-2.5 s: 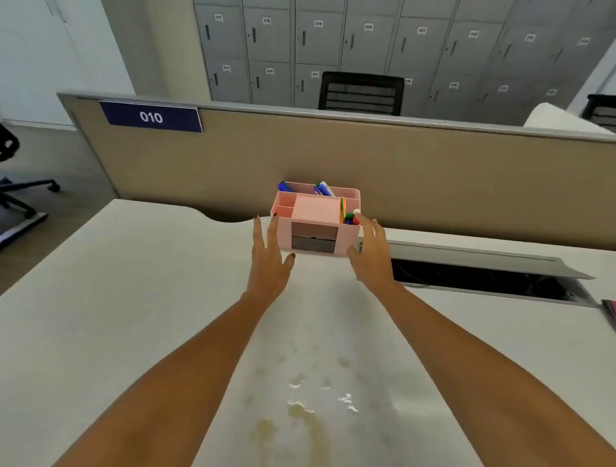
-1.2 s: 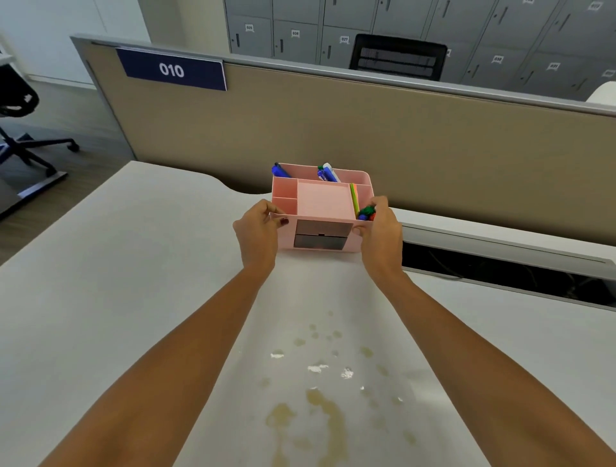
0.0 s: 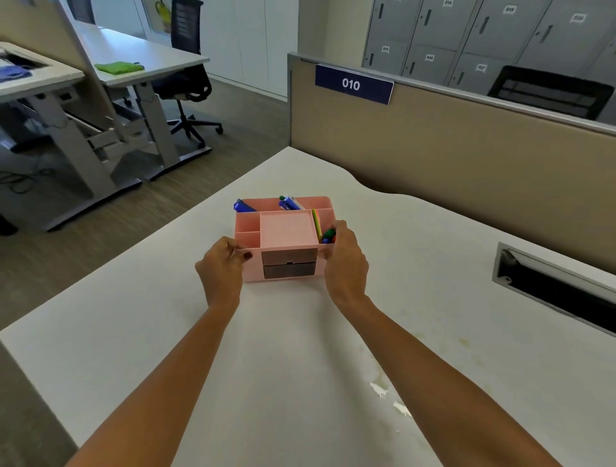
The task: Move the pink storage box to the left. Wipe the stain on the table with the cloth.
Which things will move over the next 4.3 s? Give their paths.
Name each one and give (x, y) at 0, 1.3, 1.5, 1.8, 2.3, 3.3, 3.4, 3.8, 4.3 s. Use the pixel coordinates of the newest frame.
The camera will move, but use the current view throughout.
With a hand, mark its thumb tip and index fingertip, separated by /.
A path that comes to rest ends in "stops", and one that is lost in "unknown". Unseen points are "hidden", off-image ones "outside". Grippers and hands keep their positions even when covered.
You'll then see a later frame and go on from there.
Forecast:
pink cloth with gray trim: outside outside outside outside outside outside outside (527, 442) (474, 437)
left hand: (244, 247)/(241, 246) (486, 373)/(491, 338) (578, 423)/(574, 377) outside outside outside (615, 455)/outside (469, 396)/(482, 369) (344, 357)/(335, 327)
right hand: (327, 239)/(333, 227) (584, 412)/(604, 379) outside outside outside outside outside outside (498, 459)/(506, 423)

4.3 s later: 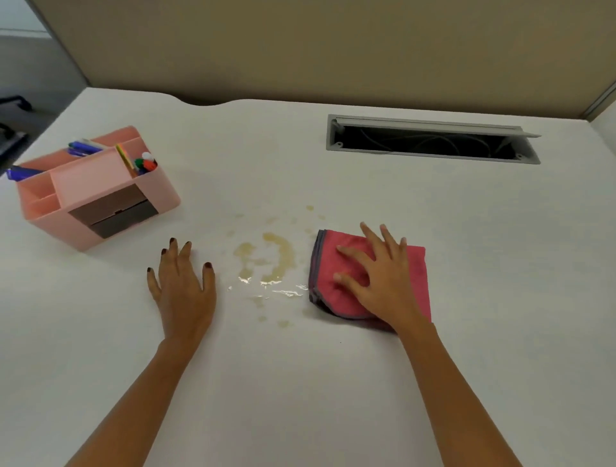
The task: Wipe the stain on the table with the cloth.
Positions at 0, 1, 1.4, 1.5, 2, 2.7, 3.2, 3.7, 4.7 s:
pink cloth with gray trim: (370, 278) (317, 309) (342, 271) (308, 293) (307, 293) (262, 304) (295, 281) (282, 293) (271, 272)
left hand: (202, 266)/(186, 246) (186, 282)/(164, 259) (183, 283)/(164, 259) (183, 283)/(163, 259) (182, 284)/(161, 258) (169, 291)/(143, 270) (168, 290)/(144, 269) (159, 295)/(142, 269) (141, 303)/(119, 277)
right hand: (333, 274)/(340, 249) (307, 290)/(311, 277) (337, 250)/(346, 244) (299, 273)/(307, 265) (301, 273)/(308, 265) (253, 286)/(256, 276) (286, 261)/(290, 253) (274, 274)/(275, 267) (255, 257)/(251, 252)

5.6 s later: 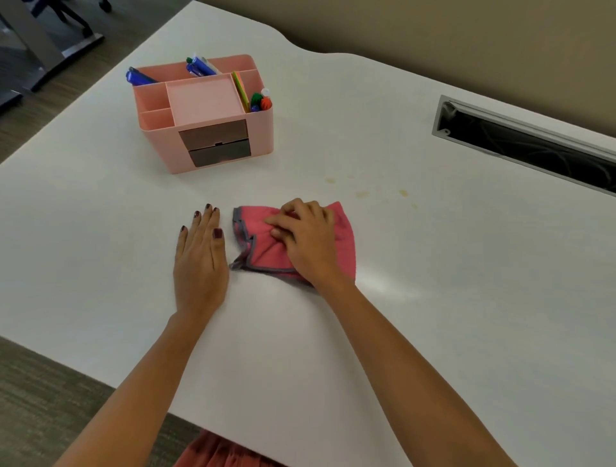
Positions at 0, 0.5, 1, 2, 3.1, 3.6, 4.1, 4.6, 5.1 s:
pink cloth with gray trim: (296, 243) (364, 271) (311, 237) (389, 293) (360, 266) (447, 236) (364, 253) (420, 205) (301, 206)
left hand: (215, 230)/(212, 208) (225, 232)/(213, 209) (222, 232)/(214, 209) (212, 230)/(208, 209) (225, 236)/(204, 212) (230, 236)/(206, 214) (230, 237)/(206, 214) (231, 237)/(206, 214) (224, 238)/(206, 214)
right hand: (275, 226)/(268, 223) (347, 249)/(338, 242) (297, 213)/(297, 208) (377, 267)/(358, 251) (336, 247)/(351, 229) (436, 205)/(455, 202) (341, 237)/(347, 220) (412, 176)/(429, 177) (278, 184)/(292, 175)

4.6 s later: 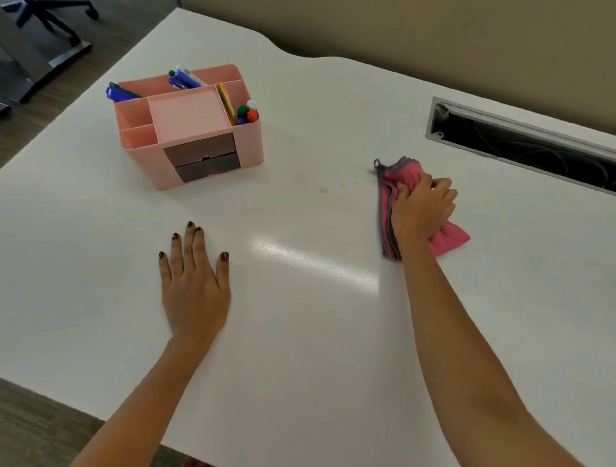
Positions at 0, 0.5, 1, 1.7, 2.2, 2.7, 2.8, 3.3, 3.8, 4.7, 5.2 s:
pink cloth with gray trim: (416, 212) (293, 218) (378, 235) (266, 247) (379, 274) (293, 300) (285, 312) (404, 292) (330, 328) (273, 282) (319, 274)
left hand: (221, 255)/(195, 231) (214, 256)/(195, 232) (210, 258)/(195, 231) (175, 255)/(178, 230) (203, 272)/(186, 242) (198, 277)/(184, 246) (195, 277)/(184, 247) (199, 277)/(182, 248) (200, 277)/(183, 247) (199, 276)/(184, 248) (205, 272)/(184, 249)
right hand: (407, 183)/(424, 182) (269, 196)/(283, 187) (364, 206)/(376, 197) (233, 245)/(235, 228) (362, 248)/(374, 239) (271, 280)/(283, 266) (258, 296)/(267, 277) (391, 258)/(409, 256) (310, 301)/(319, 284) (245, 265)/(253, 248) (299, 251)/(308, 236)

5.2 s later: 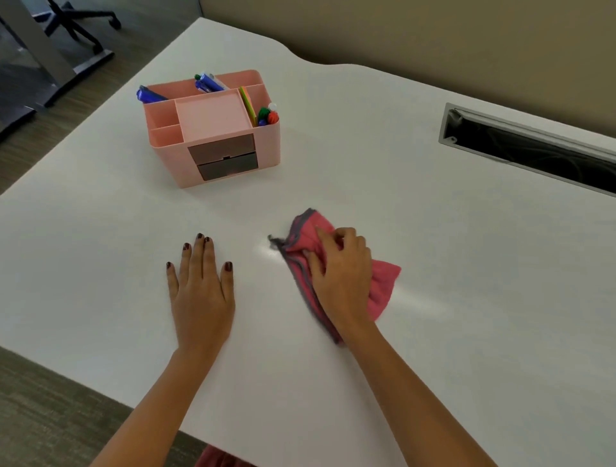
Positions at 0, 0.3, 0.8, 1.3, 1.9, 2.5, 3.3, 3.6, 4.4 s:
pink cloth with gray trim: (334, 272) (386, 249) (423, 161) (362, 140) (364, 219) (342, 221) (321, 295) (426, 279) (389, 286)
left hand: (224, 265)/(205, 243) (226, 245)/(212, 225) (239, 232)/(218, 211) (241, 230)/(219, 211) (239, 230)/(218, 211) (215, 259)/(194, 235) (201, 259)/(191, 233) (211, 261)/(193, 236) (214, 261)/(193, 237)
right hand: (314, 248)/(323, 234) (372, 219)/(384, 210) (417, 134)/(432, 135) (345, 117)/(356, 112) (348, 192)/(361, 183) (320, 194)/(334, 183) (295, 288)/(287, 272) (412, 247)/(422, 240) (370, 258)/(378, 244)

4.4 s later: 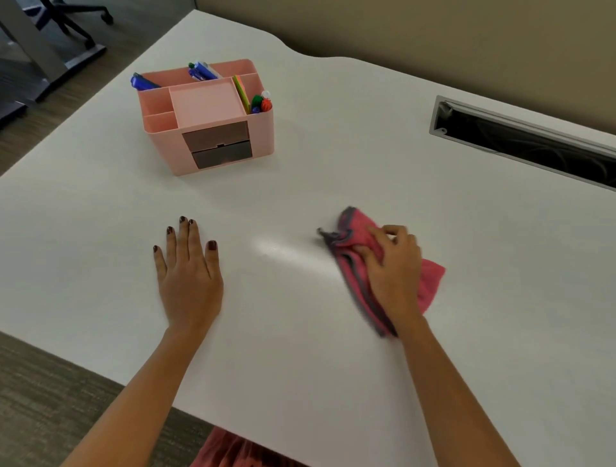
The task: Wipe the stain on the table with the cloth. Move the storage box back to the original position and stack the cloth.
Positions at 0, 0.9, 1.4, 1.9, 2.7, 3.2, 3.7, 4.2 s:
pink storage box: (207, 116) (207, 116) (207, 116) (207, 116) (207, 116) (207, 116) (209, 114) (293, 71)
pink cloth with gray trim: (381, 272) (419, 204) (283, 237) (375, 263) (402, 276) stops
left hand: (209, 246)/(188, 223) (213, 244)/(190, 223) (203, 245)/(189, 222) (205, 243)/(189, 222) (206, 228)/(186, 210) (198, 150)/(152, 116) (182, 142)/(158, 127) (251, 81)/(240, 77)
right hand: (362, 244)/(370, 230) (412, 180)/(427, 178) (255, 227)/(260, 212) (354, 237)/(363, 227) (343, 201)/(353, 175) (255, 135)/(272, 88) (249, 126)/(262, 102) (326, 94)/(343, 80)

